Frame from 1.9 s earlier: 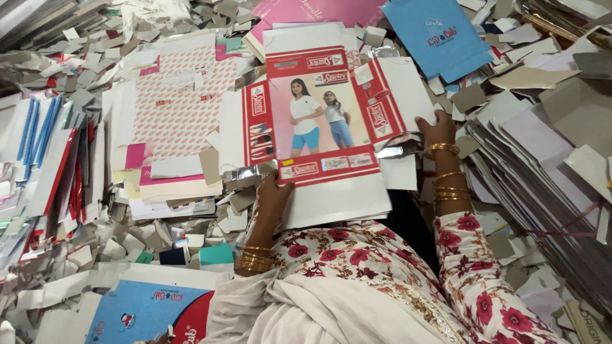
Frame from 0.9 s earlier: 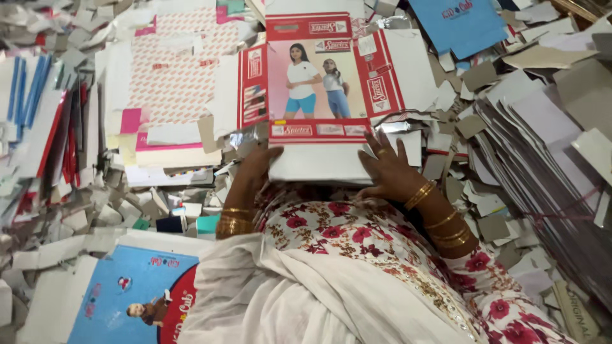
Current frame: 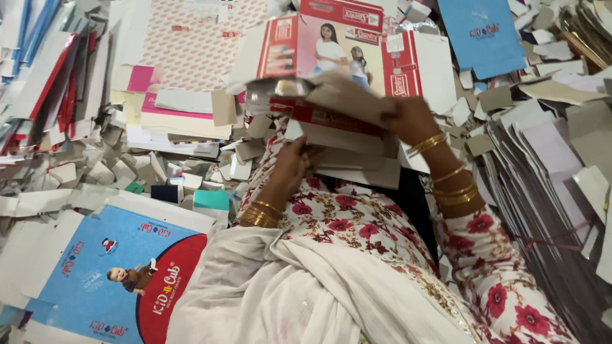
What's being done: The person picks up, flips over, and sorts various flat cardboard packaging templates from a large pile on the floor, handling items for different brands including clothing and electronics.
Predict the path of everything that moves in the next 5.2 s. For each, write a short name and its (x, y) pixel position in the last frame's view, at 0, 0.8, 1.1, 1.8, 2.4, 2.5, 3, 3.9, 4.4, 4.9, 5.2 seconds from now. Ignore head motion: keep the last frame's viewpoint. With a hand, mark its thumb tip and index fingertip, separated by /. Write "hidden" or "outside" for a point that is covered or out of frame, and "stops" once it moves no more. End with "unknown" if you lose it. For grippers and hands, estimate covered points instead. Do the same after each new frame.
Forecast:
stack of red Spartex box templates: (337, 55) (330, 26) (333, 34) (331, 50) (284, 99) (266, 99) outside outside outside outside outside
left hand: (302, 139)/(306, 141) (315, 175)/(323, 149) (304, 165)/(319, 144) (321, 95)/(329, 90) (272, 113)/(290, 107) (255, 106)/(275, 98) (147, 109)/(170, 81) (72, 184)/(75, 181) outside (42, 219)/(20, 235) (46, 213)/(37, 218)
right hand: (380, 118)/(381, 103) (392, 76)/(405, 73) (389, 80)/(398, 70) (349, 128)/(362, 94) (373, 170)/(372, 158) (371, 183)/(355, 169) (236, 161)/(214, 154) (143, 173)/(123, 169) (251, 131)/(239, 122) (277, 123)/(269, 113) (301, 113)/(294, 104)

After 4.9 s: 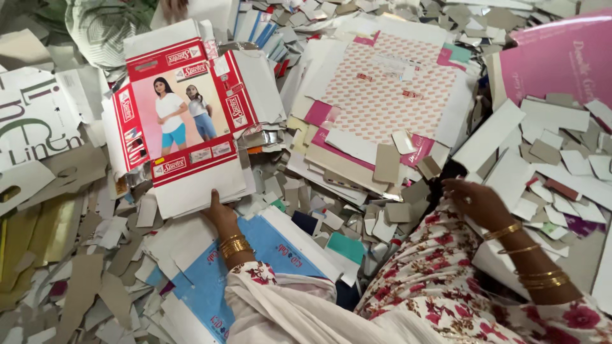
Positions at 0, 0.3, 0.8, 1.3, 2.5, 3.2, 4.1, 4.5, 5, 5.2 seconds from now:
stack of red Spartex box templates: (180, 112) (180, 109) (211, 96) stops
white box template with red pattern: (385, 91) (385, 91) (385, 91) (381, 72) (558, 149) (586, 148) (543, 167) (548, 166) stops
pink Doodle Girls box template: hidden hidden hidden hidden (390, 81) (390, 81) (382, 84) (389, 81) (411, 85) (416, 89)
left hand: (216, 189)/(197, 193) (219, 185)/(211, 184) (313, 150)/(315, 146) (345, 128)/(312, 107) (481, 190)/(456, 163) (366, 167)/(358, 162) (351, 154)/(350, 154) (354, 141)/(346, 141) (384, 142)/(380, 142) (379, 131)/(376, 128)
right hand: (449, 196)/(444, 182) (485, 198)/(480, 185) (506, 215)/(503, 206) (504, 222)/(497, 215) (566, 252)/(532, 222) (565, 256)/(554, 244) (550, 248)/(547, 238) (552, 248)/(551, 239) (554, 251)/(551, 242) (547, 255)/(554, 242)

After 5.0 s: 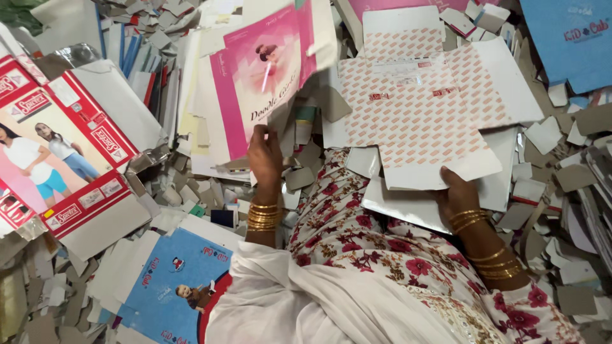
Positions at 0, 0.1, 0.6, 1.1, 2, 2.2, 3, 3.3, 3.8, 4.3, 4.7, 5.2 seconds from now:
white box template with red pattern: (416, 100) (414, 102) (514, 63) (397, 121) (394, 127) (394, 127) (394, 127) (394, 127) (394, 127) hidden hidden hidden
pink Doodle Girls box template: (266, 75) (270, 77) (215, 76) (310, 68) (296, 83) (248, 83) (312, 74) (331, 9) (341, 78) (363, 103) stops
left hand: (275, 130)/(271, 132) (263, 123)/(259, 122) (165, 130)/(166, 131) (311, 160)/(317, 153) (191, 172)/(182, 168) (104, 217)/(85, 200) (95, 137)/(94, 140) (117, 89)/(57, 72) (288, 173)/(307, 168) (318, 176)/(313, 172) (371, 210)/(372, 176) (390, 195)/(404, 176)
right hand: (444, 168)/(443, 161) (439, 174)/(445, 160) (521, 163)/(531, 156) (441, 178)/(441, 173) (465, 154)/(510, 126) (451, 103)/(511, 64) (511, 78)/(511, 69) outside (427, 134)/(404, 143) (438, 171)/(421, 167) (436, 184)/(420, 169) (435, 181)/(422, 162)

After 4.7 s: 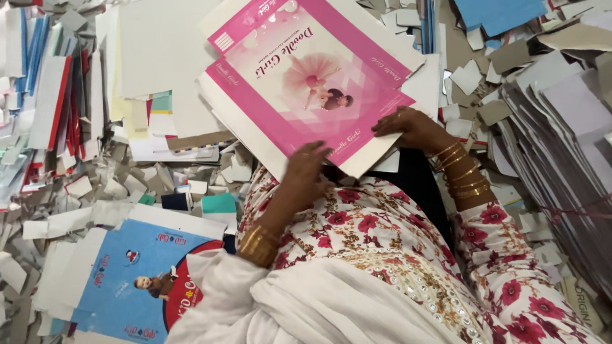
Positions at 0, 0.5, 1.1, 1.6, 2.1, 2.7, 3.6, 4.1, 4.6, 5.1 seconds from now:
pink Doodle Girls box template: (306, 76) (307, 78) (313, 81) (307, 85) (347, 15) (360, 41) (362, 40) (366, 48) (405, 84) outside
plain cream box template: (163, 53) (163, 53) (163, 53) (163, 53) (163, 53) (187, 43) (188, 23) outside outside outside
left hand: (333, 185)/(330, 151) (351, 167)/(361, 146) (349, 157)/(357, 137) (349, 171)/(364, 152) (233, 158)/(232, 148) (207, 142)/(197, 139) (202, 89)/(195, 85) (164, 54)/(107, 24) (328, 89)/(308, 73) (151, 125)/(134, 123)
right hand: (393, 149)/(376, 137) (392, 147)/(377, 130) (393, 129)/(379, 114) (384, 137)/(379, 138) (420, 106)/(413, 106) (389, 128)/(380, 130) (387, 123)/(380, 122) (381, 127)/(371, 126) (378, 130)/(370, 127) (380, 112)/(383, 87)

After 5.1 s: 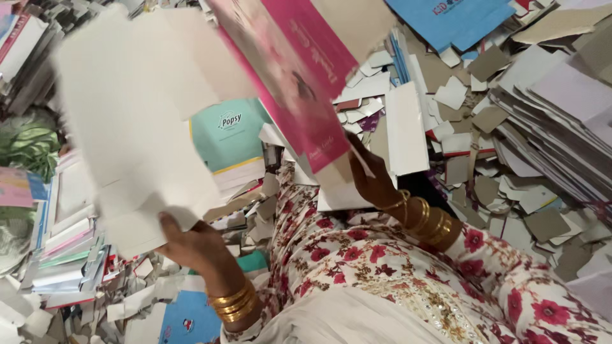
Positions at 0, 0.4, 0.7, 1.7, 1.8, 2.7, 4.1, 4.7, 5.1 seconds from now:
pink Doodle Girls box template: (292, 67) (299, 63) (349, 103) (377, 124) (374, 123) (380, 123) (397, 113) (395, 113) (393, 118)
plain cream box template: (143, 119) (103, 101) (227, 54) (320, 98) (319, 94) (314, 105) (315, 93) (322, 94) (330, 99)
plain green Popsy box template: (229, 122) (229, 122) (229, 122) (229, 122) (229, 122) (229, 122) (195, 108) (158, 80) (160, 136)
left hand: (160, 220)/(152, 219) (152, 183)/(154, 178) (278, 132)/(274, 136) (322, 165)/(328, 162) (315, 159)/(326, 156) (337, 191)/(336, 168) (199, 157)/(199, 154) (184, 152)/(182, 151) (165, 219)/(137, 218)
right hand: (352, 155)/(349, 133) (354, 140)/(351, 136) (352, 160)/(347, 159) (349, 156)/(343, 157) (349, 158)/(344, 160) (360, 158)/(348, 158) (371, 157)/(371, 156) (366, 159)/(365, 156) (366, 161)/(364, 160)

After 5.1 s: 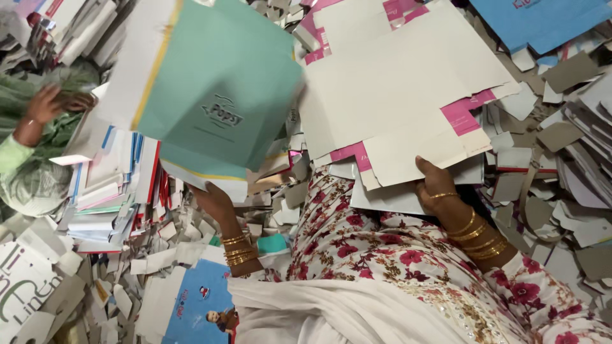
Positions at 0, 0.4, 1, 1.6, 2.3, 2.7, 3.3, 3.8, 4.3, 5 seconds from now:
pink Doodle Girls box template: (461, 117) (460, 114) (358, 165) (461, 137) (463, 131) (458, 119) stops
plain cream box template: (397, 86) (393, 87) (329, 79) (470, 69) (417, 140) (405, 97) (400, 152) (426, 147) (424, 142) (405, 148)
plain green Popsy box template: (218, 100) (159, 76) (431, 84) (392, 77) (415, 83) (328, 44) (404, 56) (394, 54) (395, 49) (379, 56)
left hand: (207, 183)/(182, 178) (194, 163)/(162, 158) (385, 160)/(395, 158) (372, 161)/(375, 156) (375, 146)/(386, 128) (230, 79)/(227, 65) (368, 151)/(365, 134) (406, 125)/(410, 109) (415, 128)/(422, 110) (381, 121)/(380, 85)
right hand: (420, 158)/(417, 157) (419, 156)/(416, 154) (417, 160)/(407, 158) (415, 157)/(406, 157) (417, 158)/(415, 152) (415, 158)/(414, 152) (411, 157)/(405, 158) (412, 158)/(408, 160) (410, 158)/(404, 164) (410, 159)/(405, 159)

